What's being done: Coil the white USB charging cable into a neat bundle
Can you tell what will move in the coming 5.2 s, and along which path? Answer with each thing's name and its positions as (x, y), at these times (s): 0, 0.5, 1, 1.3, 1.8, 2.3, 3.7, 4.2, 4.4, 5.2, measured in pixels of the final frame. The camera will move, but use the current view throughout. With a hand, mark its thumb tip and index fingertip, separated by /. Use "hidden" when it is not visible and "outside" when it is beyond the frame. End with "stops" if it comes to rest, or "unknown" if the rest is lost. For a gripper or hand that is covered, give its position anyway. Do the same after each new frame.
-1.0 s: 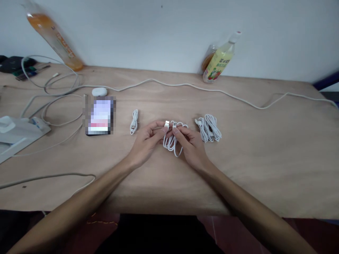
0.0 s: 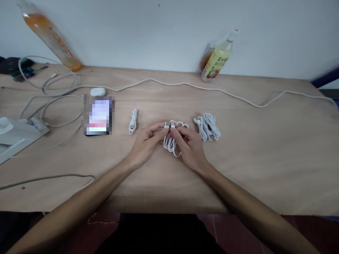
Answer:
white USB charging cable: (174, 138) (174, 138) (174, 138) (174, 138) (174, 138) (175, 137) (171, 131) (170, 133) (169, 131) (171, 134)
left hand: (172, 129)/(178, 128) (172, 128)/(174, 129) (171, 129)/(166, 130) (170, 128)/(166, 130) (171, 128)/(168, 129) (171, 129)/(168, 130) (168, 128)/(157, 127) (163, 122)/(167, 119) (156, 119)/(163, 118) (172, 128)/(177, 130)
right hand: (169, 128)/(166, 142) (170, 129)/(166, 141) (169, 129)/(167, 141) (169, 128)/(166, 142) (169, 129)/(167, 142) (170, 128)/(167, 142) (185, 117)/(179, 118) (182, 118)/(175, 122) (185, 117)/(178, 123) (188, 112)/(178, 116)

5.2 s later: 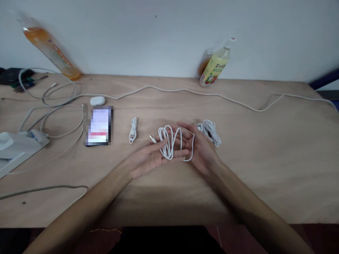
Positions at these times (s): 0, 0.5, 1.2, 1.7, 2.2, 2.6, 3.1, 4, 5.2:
white USB charging cable: (172, 143) (174, 147) (170, 145) (172, 140) (172, 138) (171, 135) (171, 134) (169, 133) (169, 138)
left hand: (173, 138)/(178, 140) (183, 150)/(181, 150) (179, 148)/(176, 145) (173, 141)/(179, 137) (163, 135)/(172, 134) (159, 133)/(170, 134) (158, 134)/(169, 130) (156, 134)/(168, 126) (159, 136)/(171, 127)
right hand: (188, 121)/(178, 125) (188, 120)/(178, 123) (167, 139)/(162, 137) (175, 131)/(170, 134) (182, 128)/(176, 126) (183, 129)/(176, 121) (185, 126)/(178, 120) (183, 131)/(175, 122) (171, 136)/(168, 132)

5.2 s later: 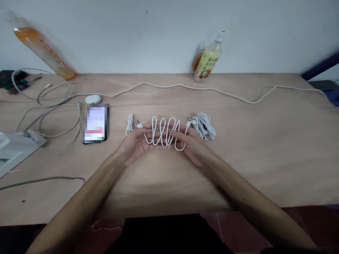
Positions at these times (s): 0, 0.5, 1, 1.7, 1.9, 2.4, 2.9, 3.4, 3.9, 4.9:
white USB charging cable: (165, 132) (164, 130) (163, 129) (163, 129) (163, 129) (164, 130) (164, 133) (164, 138) (164, 141) (165, 161)
left hand: (155, 130)/(167, 122) (152, 128)/(165, 120) (151, 128)/(162, 119) (151, 129)/(162, 120) (151, 128)/(161, 120) (153, 129)/(164, 121) (154, 131)/(165, 122) (161, 132)/(171, 130) (169, 135)/(174, 139) (174, 180)/(162, 176)
right hand: (166, 130)/(163, 126) (166, 126)/(164, 129) (168, 126)/(165, 128) (168, 126)/(164, 127) (167, 126)/(163, 127) (166, 126)/(163, 129) (166, 125)/(160, 133) (169, 124)/(173, 144) (157, 140)/(161, 142) (157, 155)/(161, 162)

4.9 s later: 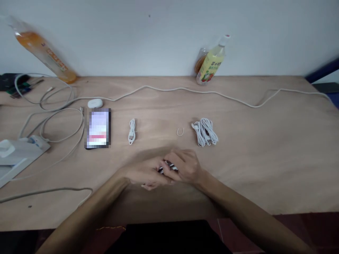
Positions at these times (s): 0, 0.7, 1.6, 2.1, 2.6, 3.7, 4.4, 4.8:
white USB charging cable: (167, 167) (171, 158) (176, 149) (178, 154) (176, 153) (173, 160) (172, 155) (172, 158)
left hand: (177, 188)/(165, 183) (179, 160)/(175, 168) (172, 152)/(172, 155) (170, 154)/(176, 158) (173, 156)/(173, 157) (181, 152)/(174, 168) (175, 147)/(170, 163) (176, 150)/(167, 165)
right hand: (160, 161)/(164, 168) (169, 147)/(174, 158) (175, 137)/(180, 152) (172, 142)/(178, 156) (172, 139)/(179, 155) (174, 147)/(178, 162) (170, 141)/(172, 156) (168, 144)/(173, 158)

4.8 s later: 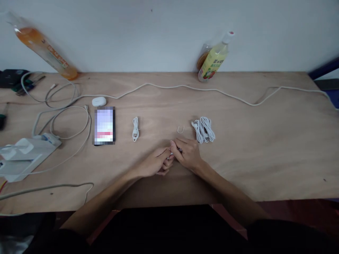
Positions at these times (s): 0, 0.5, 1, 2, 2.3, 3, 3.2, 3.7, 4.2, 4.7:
white USB charging cable: (173, 154) (173, 153) (173, 151) (173, 151) (171, 158) (172, 158) (172, 157) (171, 159) stops
left hand: (177, 147)/(169, 160) (175, 145)/(170, 161) (173, 144)/(172, 160) (176, 147)/(170, 160) (180, 149)/(169, 162) (179, 148)/(170, 162) (180, 149)/(171, 161) (180, 151)/(174, 161) (180, 156)/(173, 165) (182, 154)/(170, 162)

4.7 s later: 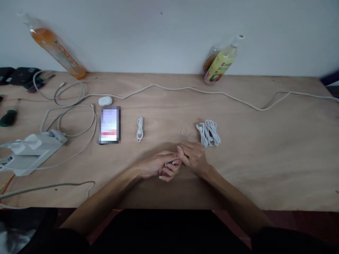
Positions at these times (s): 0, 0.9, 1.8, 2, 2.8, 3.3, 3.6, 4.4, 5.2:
white USB charging cable: (174, 162) (175, 161) (178, 152) (178, 153) (178, 154) (175, 143) (167, 136) stops
white twist tie: (185, 132) (185, 132) (185, 132) (185, 132) (185, 132) (185, 132) (185, 132) (177, 141) (175, 142)
left hand: (187, 157)/(174, 165) (186, 153)/(173, 165) (181, 153)/(188, 155) (182, 155)/(188, 155) (187, 155)/(180, 163) (181, 144)/(172, 153) (174, 136)/(165, 146) (172, 136)/(167, 149) (170, 137)/(169, 149)
right hand: (177, 146)/(180, 159) (178, 145)/(180, 158) (178, 142)/(180, 156) (178, 142)/(180, 156) (179, 143)/(183, 157) (190, 133)/(184, 134) (185, 134)/(184, 136) (180, 142)/(178, 144) (179, 143)/(177, 145)

